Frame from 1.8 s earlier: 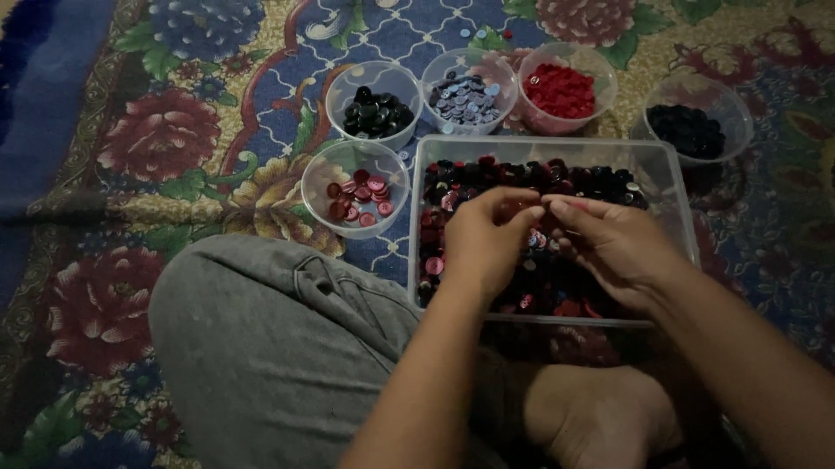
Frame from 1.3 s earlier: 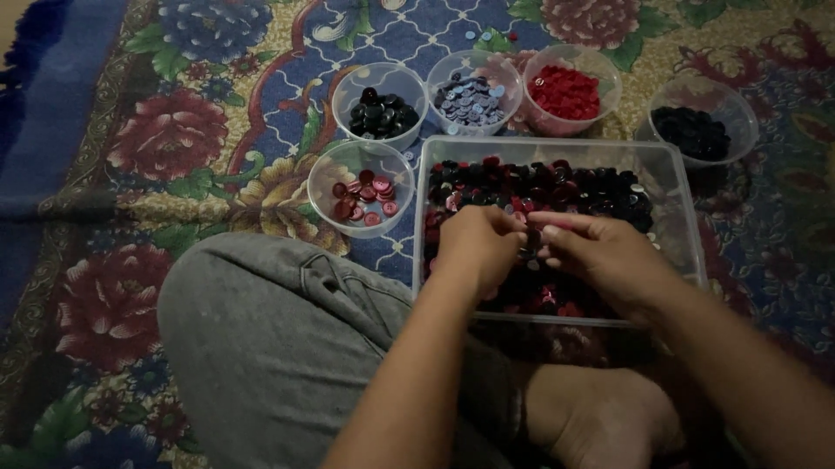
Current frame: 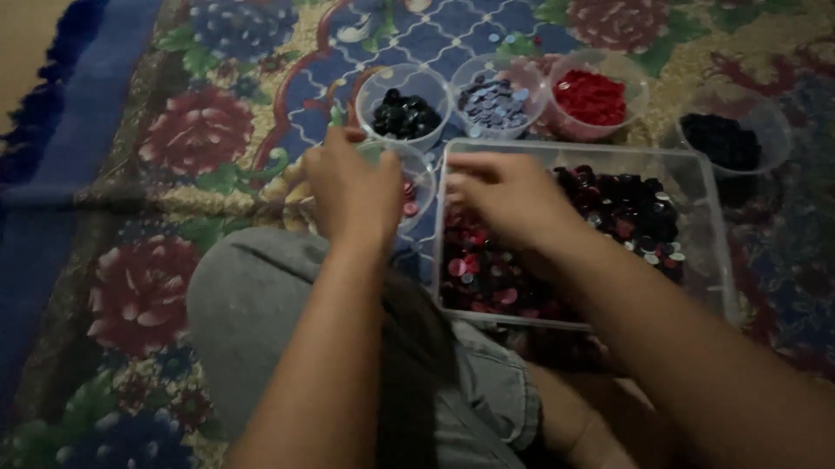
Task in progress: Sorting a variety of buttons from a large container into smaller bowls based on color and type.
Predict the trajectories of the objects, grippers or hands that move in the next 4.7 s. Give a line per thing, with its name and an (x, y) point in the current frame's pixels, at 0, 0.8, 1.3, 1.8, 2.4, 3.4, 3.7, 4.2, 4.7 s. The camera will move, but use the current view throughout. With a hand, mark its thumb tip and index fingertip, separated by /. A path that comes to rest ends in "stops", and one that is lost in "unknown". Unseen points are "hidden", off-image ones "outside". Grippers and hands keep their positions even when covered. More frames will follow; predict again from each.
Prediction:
left hand: (387, 159)/(361, 146) (410, 204)/(390, 189) (452, 167)/(445, 159) (449, 167)/(451, 161) (457, 206)/(457, 200) (470, 194)/(477, 198) (385, 163)/(378, 154) (451, 206)/(452, 198) (472, 243)/(454, 225)
right hand: (445, 188)/(438, 166) (457, 126)/(466, 104) (476, 201)/(477, 191) (525, 205)/(526, 204) (483, 110)/(469, 84) (538, 188)/(533, 191) (455, 164)/(448, 158) (527, 231)/(526, 221) (618, 195)/(602, 199)

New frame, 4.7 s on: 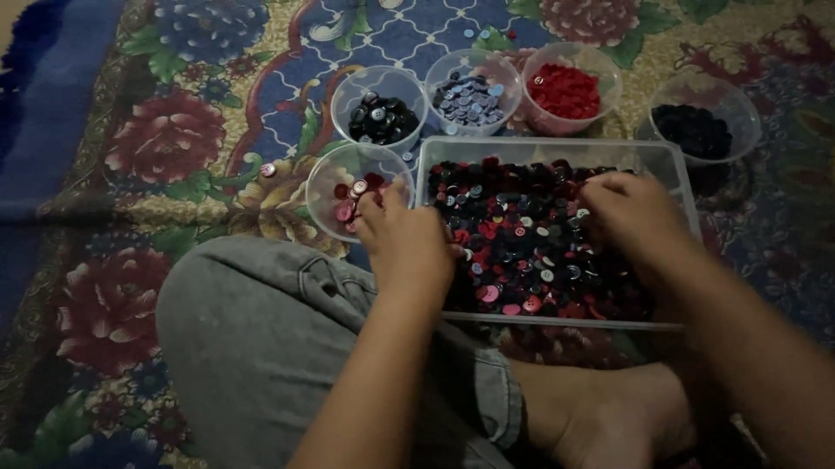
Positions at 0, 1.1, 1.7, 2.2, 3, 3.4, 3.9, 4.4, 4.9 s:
pink button: hidden hidden hidden (566, 236) hidden hidden (564, 208) (436, 176) hidden
left hand: (451, 249)/(432, 231) (472, 230)/(468, 192) (538, 234)/(465, 233) (477, 183)/(460, 181) (526, 181)/(519, 171) (526, 198)/(518, 182) (530, 194)/(519, 187) (380, 168)/(365, 152) (489, 205)/(491, 192)
right hand: (593, 196)/(578, 200) (578, 248)/(587, 236) (555, 256)/(544, 266) (638, 212)/(624, 204) (574, 245)/(572, 237) (583, 242)/(585, 232) (572, 213)/(577, 196) (450, 173)/(446, 156) (524, 204)/(528, 182)

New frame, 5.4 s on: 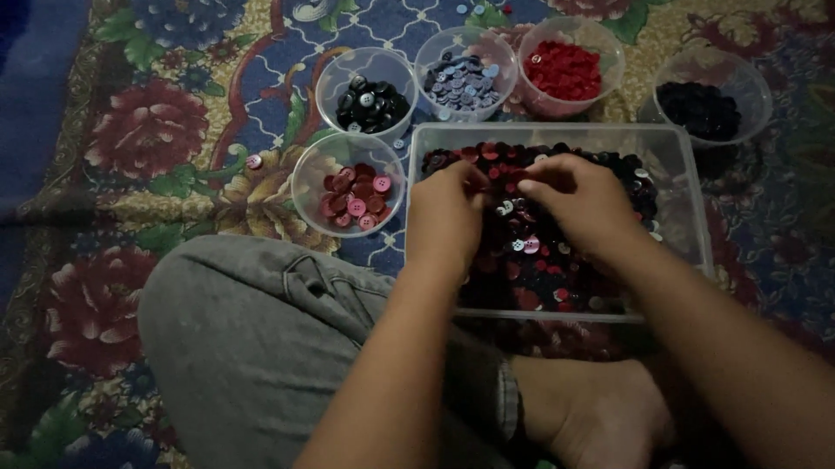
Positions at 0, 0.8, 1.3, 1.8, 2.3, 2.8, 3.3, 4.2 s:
left hand: (480, 201)/(483, 191) (481, 184)/(482, 166) (352, 184)/(329, 165) (468, 161)/(470, 143) (472, 161)/(475, 165) (491, 163)/(485, 159) (505, 169)/(498, 166) (366, 122)/(359, 135)
right hand: (523, 191)/(528, 174) (482, 183)/(487, 169) (368, 201)/(345, 165) (535, 230)/(535, 209) (566, 204)/(558, 194) (578, 210)/(581, 198) (586, 187)/(588, 181) (425, 195)/(415, 157)

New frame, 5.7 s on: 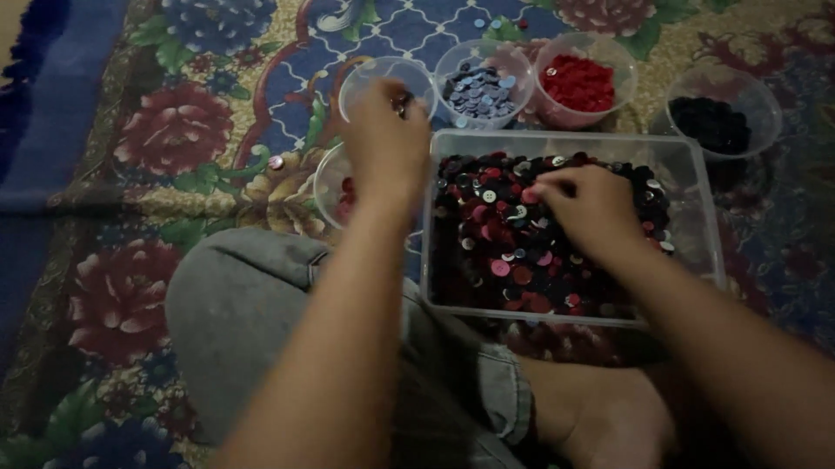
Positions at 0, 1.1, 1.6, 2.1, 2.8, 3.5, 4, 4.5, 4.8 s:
left hand: (414, 105)/(404, 93) (482, 190)/(478, 188) (359, 155)/(343, 140) (505, 231)/(501, 204) (409, 167)/(395, 145) (502, 280)/(474, 234) (564, 243)/(503, 211) (484, 195)/(479, 174) (525, 195)/(520, 181)
right hand: (542, 191)/(541, 187) (500, 207)/(494, 193) (594, 206)/(606, 187) (529, 229)/(540, 213) (510, 248)/(536, 195) (635, 252)/(624, 221) (563, 254)/(549, 260) (619, 225)/(608, 204) (569, 212)/(572, 191)

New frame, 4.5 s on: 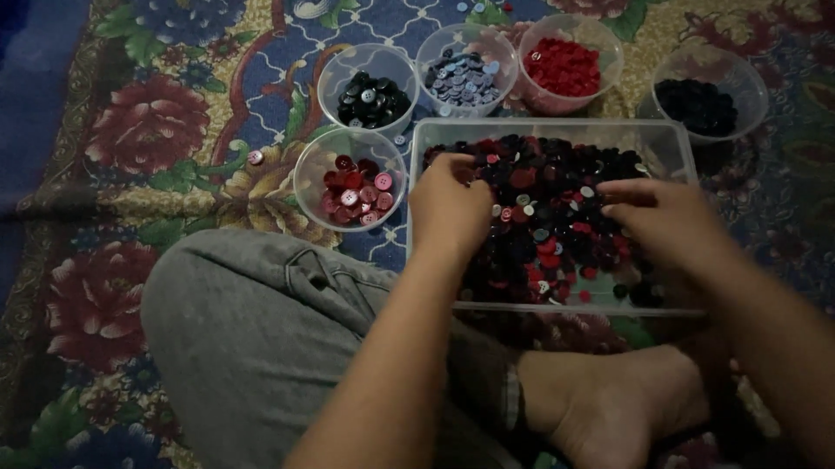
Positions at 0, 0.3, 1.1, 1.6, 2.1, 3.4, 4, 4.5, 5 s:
left hand: (474, 189)/(469, 167) (516, 188)/(511, 173) (373, 153)/(348, 140) (457, 182)/(460, 186) (483, 200)/(471, 182) (358, 162)/(340, 155) (463, 216)/(465, 207) (348, 150)/(300, 131) (494, 197)/(470, 162)
right hand: (613, 216)/(602, 195) (562, 204)/(565, 182) (609, 186)/(603, 174) (518, 208)/(523, 185) (538, 230)/(545, 220) (507, 193)/(510, 167) (525, 222)/(532, 207) (402, 168)/(404, 142) (533, 242)/(528, 231)

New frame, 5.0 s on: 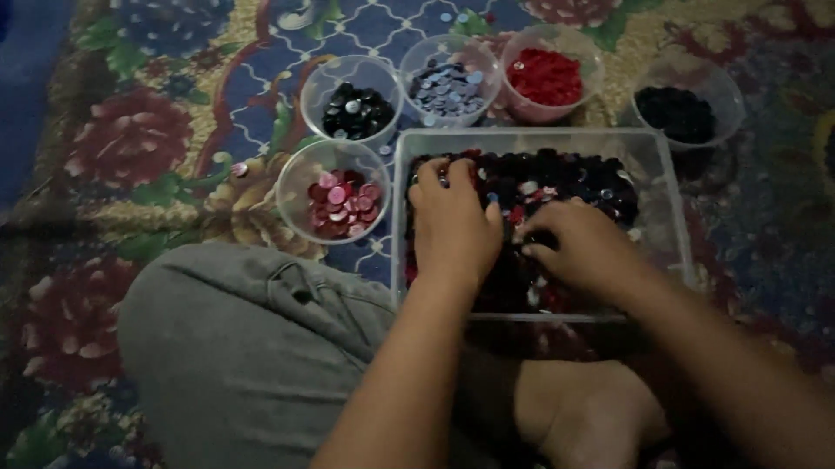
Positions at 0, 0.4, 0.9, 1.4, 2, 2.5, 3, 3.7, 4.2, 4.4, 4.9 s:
left hand: (492, 206)/(468, 170) (508, 211)/(485, 197) (495, 207)/(501, 191) (500, 201)/(492, 191) (516, 255)/(522, 241) (389, 187)/(362, 155) (411, 174)/(410, 169) (415, 205)/(414, 193) (350, 167)/(345, 165) (351, 168)/(354, 166) (485, 222)/(471, 201)
right hand: (529, 250)/(524, 238) (612, 237)/(598, 201) (594, 224)/(599, 200) (598, 252)/(579, 207) (524, 269)/(544, 182) (510, 203)/(508, 192) (486, 200)/(487, 188) (475, 286)/(463, 268) (525, 222)/(526, 218) (553, 200)/(541, 195) (510, 219)/(514, 186)

